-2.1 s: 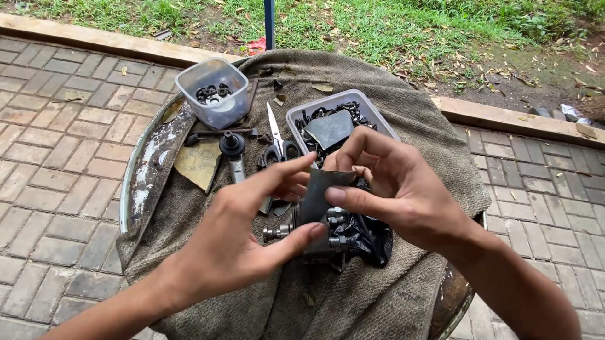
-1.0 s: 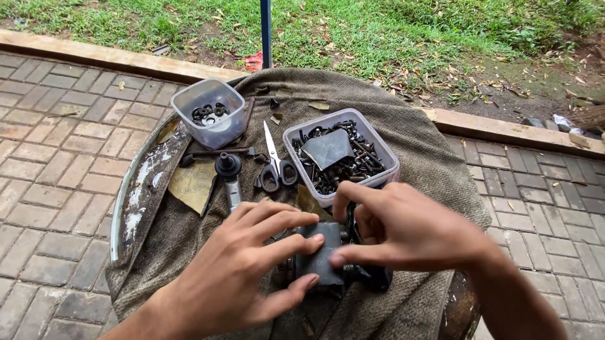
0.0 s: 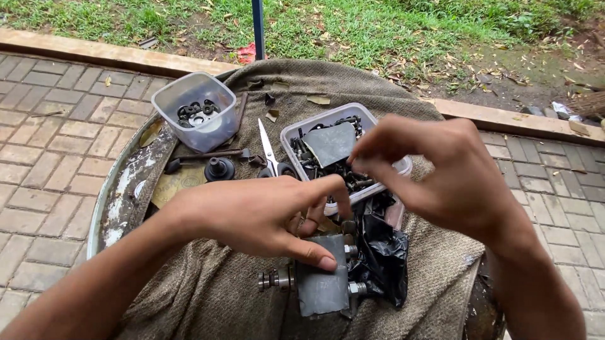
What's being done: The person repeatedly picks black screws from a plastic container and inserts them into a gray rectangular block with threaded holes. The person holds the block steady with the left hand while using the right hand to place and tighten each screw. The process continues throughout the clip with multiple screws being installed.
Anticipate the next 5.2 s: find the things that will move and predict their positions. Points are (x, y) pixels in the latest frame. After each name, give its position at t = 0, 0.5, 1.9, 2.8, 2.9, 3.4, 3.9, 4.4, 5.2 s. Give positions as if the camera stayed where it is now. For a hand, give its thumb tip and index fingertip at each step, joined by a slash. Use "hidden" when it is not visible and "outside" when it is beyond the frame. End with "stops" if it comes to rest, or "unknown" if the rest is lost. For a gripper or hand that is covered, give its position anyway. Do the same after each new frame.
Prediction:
dark gray sandpaper strip: (322, 275) (317, 276) (303, 283) (316, 287) (300, 284) (305, 284) (301, 283) (335, 267) (313, 271)
small black bolt: (354, 161) (323, 275) (318, 299) (313, 259) hidden hidden hidden (362, 199) (361, 172)
left hand: (336, 271)/(343, 222) (317, 262)/(311, 238) (303, 271)/(328, 266) (306, 271)/(303, 271) (304, 271)/(331, 266) (303, 272)/(329, 269) (303, 270)/(331, 262) (319, 252)/(338, 217) (306, 256)/(302, 238)
right hand: (356, 169)/(352, 163) (326, 271)/(325, 272) (314, 299)/(318, 291) (314, 262)/(324, 253) (310, 303)/(313, 296) (317, 300)/(326, 294) (313, 299)/(318, 294) (367, 210)/(358, 191) (363, 179)/(362, 167)

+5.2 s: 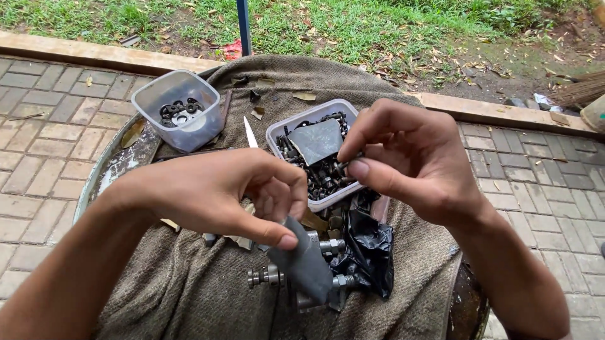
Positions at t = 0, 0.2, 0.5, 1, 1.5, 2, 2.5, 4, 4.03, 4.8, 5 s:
dark gray sandpaper strip: (302, 263) (298, 267) (299, 269) (306, 268) (306, 266) (306, 267) (209, 196) hidden hidden hidden hidden
wide gray sandpaper with yellow backing: (316, 142) (316, 142) (316, 142) (316, 142) (316, 142) (331, 115) (305, 169) (294, 274) stops
small black bolt: (348, 162) (352, 152) (368, 152) (363, 143) hidden hidden hidden hidden hidden hidden hidden
left hand: (295, 249)/(291, 231) (290, 254)/(285, 238) (295, 255)/(290, 238) (307, 256)/(295, 237) (313, 253)/(294, 233) (305, 252)/(294, 230) (227, 176)/(232, 169) (300, 261)/(271, 236) (299, 262)/(269, 236) (296, 267)/(269, 244) (296, 265)/(267, 241)
right hand: (349, 170)/(348, 158) (355, 156)/(350, 145) (368, 156)/(364, 148) (375, 143)/(362, 145) (359, 138)/(358, 135) (355, 113)/(348, 109) (336, 160)/(316, 140) (349, 243)/(307, 239) (352, 229)/(319, 228) (322, 170)/(322, 160) (330, 150)/(334, 151)

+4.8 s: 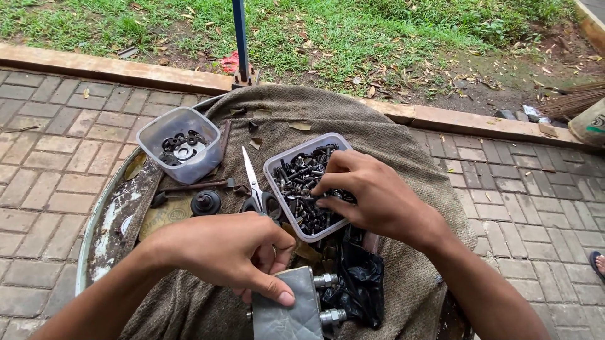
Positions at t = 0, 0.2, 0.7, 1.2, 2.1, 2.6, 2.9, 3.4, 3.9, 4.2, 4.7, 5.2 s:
wide gray sandpaper with yellow backing: (286, 308) (286, 309) (285, 308) (284, 305) (285, 295) (286, 293) (285, 293) (290, 300) (291, 310) (292, 310) (293, 310) (285, 316)
right hand: (316, 207)/(316, 197) (323, 190)/(328, 191) (346, 192)/(338, 192) (317, 198)/(306, 181) (309, 214)/(296, 203) (308, 212)/(300, 201) (304, 211)/(304, 201) (326, 196)/(331, 193) (329, 204)/(311, 185) (302, 214)/(314, 202) (304, 264)/(308, 262) (301, 322)/(300, 315)

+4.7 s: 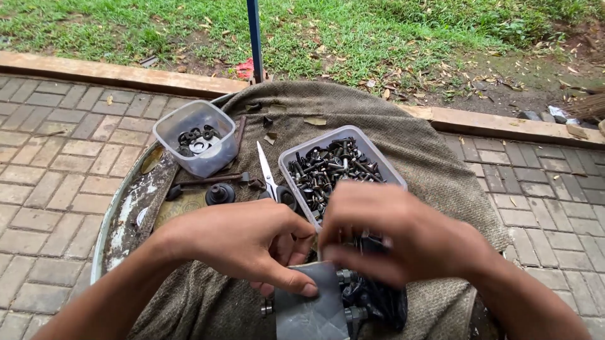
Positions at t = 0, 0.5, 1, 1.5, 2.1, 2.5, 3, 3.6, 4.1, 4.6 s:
wide gray sandpaper with yellow backing: (310, 304) (303, 310) (302, 306) (302, 306) (299, 304) (303, 308) (305, 304) (298, 299) stops
small black bolt: hidden (331, 313) hidden hidden hidden (323, 300) (322, 302) (323, 314) (326, 313) (326, 320)
left hand: (315, 297)/(287, 274) (306, 292)/(287, 276) (304, 290)/(289, 278) (304, 290)/(290, 283) (309, 281)/(286, 275) (305, 284)/(276, 274) (313, 277)/(278, 271) stops
right hand: (324, 253)/(327, 251) (320, 315)/(319, 309) (321, 327)/(324, 317) (320, 320)/(330, 314) (318, 337)/(330, 328) (319, 313)/(315, 294) (318, 304)/(326, 297) (318, 322)/(322, 312) (321, 318)/(324, 311) (325, 323)/(327, 315)

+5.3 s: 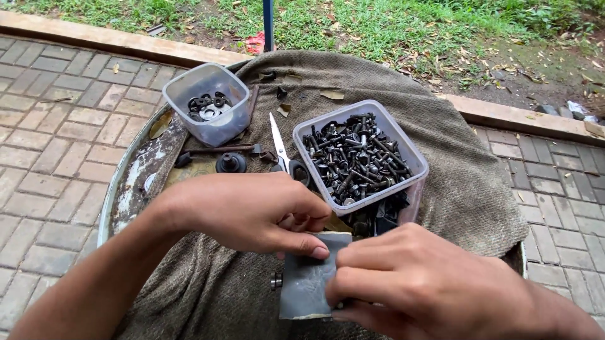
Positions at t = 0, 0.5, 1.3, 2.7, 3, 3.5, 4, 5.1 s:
small black bolt: (342, 304) (340, 304) (335, 276) hidden hidden hidden (340, 283) (340, 255)
left hand: (325, 256)/(295, 246) (326, 253)/(294, 248) (322, 246)/(295, 249) stops
right hand: (339, 310)/(338, 303) (335, 307)/(338, 300) (330, 281)/(335, 270) (322, 304)/(329, 297) (321, 303)/(327, 292) (321, 305)/(317, 291) (341, 285)/(334, 279) (331, 258)/(340, 247)

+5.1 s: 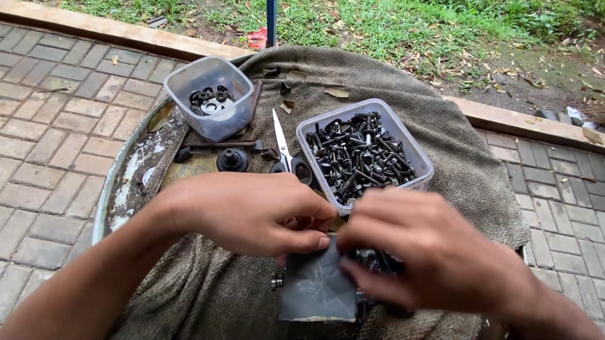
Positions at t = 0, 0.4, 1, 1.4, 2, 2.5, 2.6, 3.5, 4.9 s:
small black bolt: (345, 256) (347, 297) (345, 267) (350, 293) (350, 261) (351, 289) (352, 258) (354, 315) (353, 264)
left hand: (326, 246)/(299, 248) (325, 246)/(298, 247) (325, 247)/(295, 249) (332, 251)/(292, 251) (333, 252)/(297, 254) (336, 253)/(299, 253) (334, 252)/(300, 250) (330, 269)/(294, 249) (330, 269)/(296, 252)
right hand: (336, 259)/(346, 248) (330, 299)/(344, 294) (333, 269)/(348, 262) (335, 293)/(351, 287) (338, 265)/(351, 258) (339, 298)/(351, 286) (338, 261)/(356, 256) (343, 318)/(358, 311) (343, 270)/(366, 266)

